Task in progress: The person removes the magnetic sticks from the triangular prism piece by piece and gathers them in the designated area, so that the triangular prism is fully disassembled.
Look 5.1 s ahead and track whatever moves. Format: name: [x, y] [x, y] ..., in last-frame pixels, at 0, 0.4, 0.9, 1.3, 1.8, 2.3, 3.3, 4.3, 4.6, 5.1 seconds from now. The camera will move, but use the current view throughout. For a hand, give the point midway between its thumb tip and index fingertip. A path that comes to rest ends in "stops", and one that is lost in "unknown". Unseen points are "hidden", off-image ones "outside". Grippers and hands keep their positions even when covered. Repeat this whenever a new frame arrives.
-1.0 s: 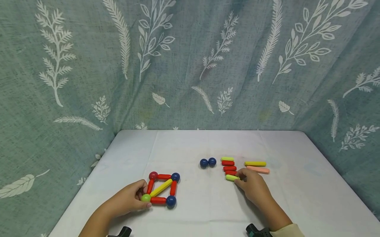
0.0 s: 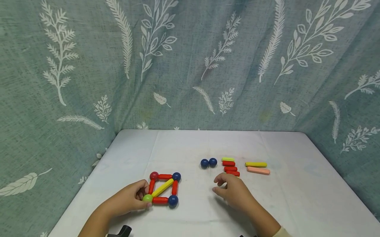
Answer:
dark blue magnetic ball: [173, 201] [173, 201] [173, 201] [173, 200] [173, 199] [174, 199] [176, 197] [202, 174] [208, 173] [214, 170]
right hand: [206, 186] [186, 193] [165, 200] [161, 203] [162, 200] [162, 203] [162, 201] [192, 173] [198, 171] [206, 169]

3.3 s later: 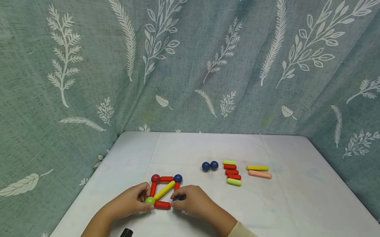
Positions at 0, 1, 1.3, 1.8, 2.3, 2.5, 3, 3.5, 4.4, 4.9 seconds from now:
dark blue magnetic ball: [178, 199] [203, 177] [209, 175] [216, 173] stops
right hand: [163, 203] [193, 176] [199, 174] [207, 172] [208, 171] [207, 169] [190, 178] [171, 194] [167, 197] [174, 184]

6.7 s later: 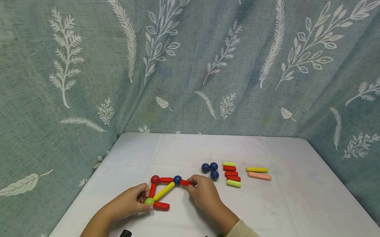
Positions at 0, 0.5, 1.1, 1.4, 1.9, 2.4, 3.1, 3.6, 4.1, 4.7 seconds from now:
short red magnetic stick: [187, 183] [189, 183] [209, 169] [218, 166] [228, 158] [230, 159] stops
right hand: [180, 186] [184, 183] [204, 168] [213, 165] [222, 158] [227, 159] [226, 158] [223, 153] [205, 160] [189, 172]

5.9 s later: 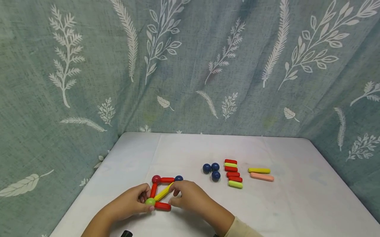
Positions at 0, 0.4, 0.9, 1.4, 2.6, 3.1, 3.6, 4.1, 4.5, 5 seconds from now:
short red magnetic stick: [163, 206] [163, 206] [163, 204] [161, 201] [172, 200] [193, 196] [208, 196] [217, 197] [224, 197] [232, 193]
right hand: [162, 198] [160, 206] [159, 206] [155, 202] [168, 200] [188, 196] [203, 196] [213, 197] [220, 196] [227, 194]

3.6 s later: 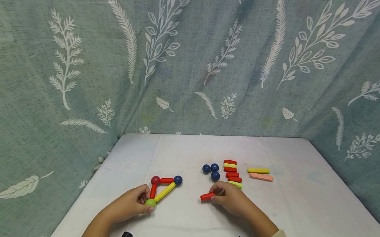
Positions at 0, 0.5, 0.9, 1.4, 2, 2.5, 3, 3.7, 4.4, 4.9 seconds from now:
short red magnetic stick: [208, 196] [217, 198] [224, 197] [232, 193] [236, 191] stops
right hand: [202, 197] [212, 197] [219, 196] [227, 194] [231, 191] [231, 192] [230, 192] [229, 189] [207, 195] [185, 199]

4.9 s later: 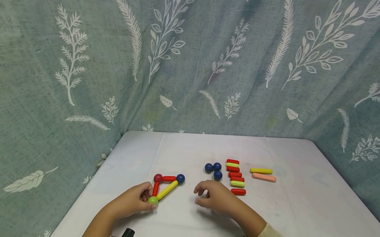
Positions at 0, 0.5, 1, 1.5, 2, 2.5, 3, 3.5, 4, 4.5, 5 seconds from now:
long yellow magnetic stick: [167, 190] [167, 190] [167, 190] [167, 191] [168, 194] [168, 196] [169, 198] [171, 198] [182, 193] [197, 186] [213, 181]
right hand: [187, 198] [171, 192] [164, 187] [162, 191] [163, 193] [164, 194] [164, 196] [167, 196] [177, 192] [192, 185] [208, 180]

